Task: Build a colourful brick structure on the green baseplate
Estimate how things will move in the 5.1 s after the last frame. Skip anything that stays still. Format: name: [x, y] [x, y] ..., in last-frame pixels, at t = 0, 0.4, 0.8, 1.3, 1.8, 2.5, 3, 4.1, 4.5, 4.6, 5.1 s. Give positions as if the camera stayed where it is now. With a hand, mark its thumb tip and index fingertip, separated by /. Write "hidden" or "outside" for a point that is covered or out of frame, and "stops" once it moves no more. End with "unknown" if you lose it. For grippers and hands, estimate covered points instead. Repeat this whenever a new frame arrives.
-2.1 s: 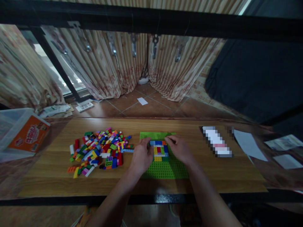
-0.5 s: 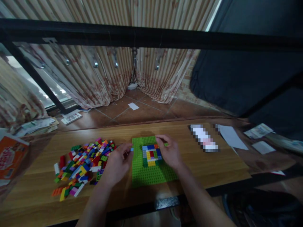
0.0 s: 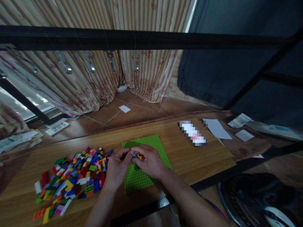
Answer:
light blue narrow brick: [134, 155] [140, 145] [155, 141] [150, 146] [149, 147] [150, 148] [150, 149] [152, 152] stops
long red brick: [103, 178] [103, 178] [103, 178] [103, 178] [103, 178] [103, 178] [103, 178] [103, 178] [103, 178] [103, 183] [108, 174]
left hand: [134, 152]/[134, 154] [134, 152]/[134, 150] [134, 155]/[133, 151] [135, 156]/[135, 152] [135, 157]/[135, 152] [135, 158]/[136, 152] [135, 158]/[135, 152] [127, 159]/[129, 155] [100, 191]/[107, 179] [98, 193]/[107, 178] [103, 178]/[109, 176]
right hand: [133, 160]/[130, 153] [143, 149]/[139, 145] [157, 144]/[155, 140] [150, 150]/[149, 145] [150, 148]/[148, 146] [150, 149]/[148, 148] [151, 146]/[149, 148] [148, 149]/[149, 149] stops

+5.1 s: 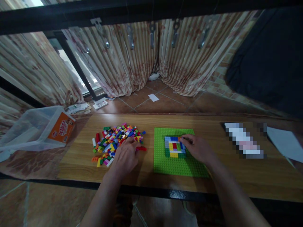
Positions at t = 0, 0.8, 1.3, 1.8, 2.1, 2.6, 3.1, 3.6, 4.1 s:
long red brick: [141, 149] [168, 144] [173, 141] [173, 141] [172, 142] [178, 140] [180, 146] stops
left hand: [137, 151]/[141, 151] [165, 147]/[166, 146] [174, 144]/[176, 141] [175, 139]/[171, 134] [173, 140]/[171, 133] [174, 140]/[171, 135] [178, 144]/[176, 139] [183, 148]/[182, 139] [185, 149]/[183, 140]
right hand: [180, 138]/[179, 139] [184, 135]/[182, 140] [178, 140]/[174, 140] [173, 146]/[169, 137] [172, 152]/[170, 135] [177, 149]/[177, 135] [180, 154]/[178, 141] [182, 151]/[180, 139] [186, 142]/[183, 138]

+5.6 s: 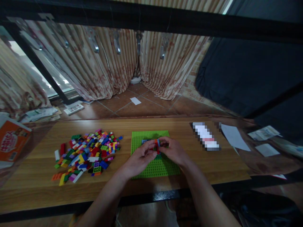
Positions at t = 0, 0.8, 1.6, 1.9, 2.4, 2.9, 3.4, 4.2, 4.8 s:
left hand: [157, 153]/[158, 142] [158, 153]/[159, 143] [158, 152]/[158, 143] [158, 152]/[159, 142] [159, 153]/[159, 143] [159, 156]/[159, 144] [159, 156]/[160, 146] [158, 155]/[160, 150] [158, 156]/[160, 152]
right hand: [160, 149]/[157, 142] [160, 149]/[156, 141] [156, 153]/[156, 141] [156, 154]/[155, 138] [156, 155]/[155, 138] [157, 154]/[156, 139] [157, 148]/[157, 138] [161, 138]/[159, 136] [163, 140]/[158, 135]

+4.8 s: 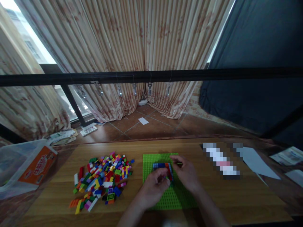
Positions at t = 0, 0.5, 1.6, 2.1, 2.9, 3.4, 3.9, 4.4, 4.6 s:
right hand: [175, 164]/[169, 158] [174, 166]/[167, 158] [172, 164]/[168, 159] [174, 164]/[168, 159] [174, 165]/[168, 159] [174, 165]/[168, 159] [174, 165]/[168, 160] [173, 161]/[172, 154] [173, 160]/[174, 154]

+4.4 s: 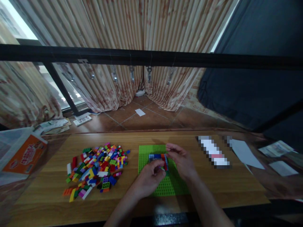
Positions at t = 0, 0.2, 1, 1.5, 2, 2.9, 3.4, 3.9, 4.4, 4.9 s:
left hand: [165, 172]/[168, 169] [166, 172]/[168, 168] [166, 172]/[168, 167] [165, 172]/[168, 167] [165, 171]/[167, 166] [164, 171]/[165, 164] [164, 170]/[165, 164] [164, 170]/[165, 165] [165, 171]/[167, 166] [155, 161]/[155, 157]
right hand: [169, 152]/[168, 146] [169, 152]/[170, 145] [171, 150]/[172, 144] [174, 147]/[174, 142] [174, 146]/[173, 141] [174, 146]/[171, 143] [173, 146]/[171, 143] [173, 146]/[170, 144] [172, 147]/[170, 144] [169, 149]/[168, 146]

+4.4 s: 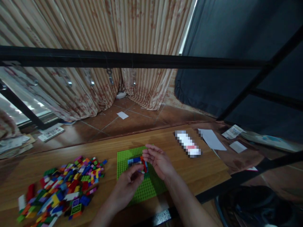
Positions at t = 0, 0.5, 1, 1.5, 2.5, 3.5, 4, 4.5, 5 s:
short red brick: hidden hidden hidden hidden hidden [134, 168] [139, 164] [105, 193] [99, 197]
left hand: [143, 175]/[146, 169] [132, 167]/[133, 163] [129, 170]/[128, 161] [127, 171]/[128, 163] [74, 191]/[76, 187] [133, 168]/[135, 174] [134, 168]/[136, 174] [72, 168]/[74, 165] [66, 171]/[69, 167]
right hand: [147, 149]/[147, 147] [145, 152]/[146, 149] [142, 163]/[138, 157] [142, 164]/[139, 159] [142, 162]/[141, 159] [132, 173]/[130, 167] [139, 167]/[137, 164] [106, 196]/[104, 195] [84, 214]/[86, 205]

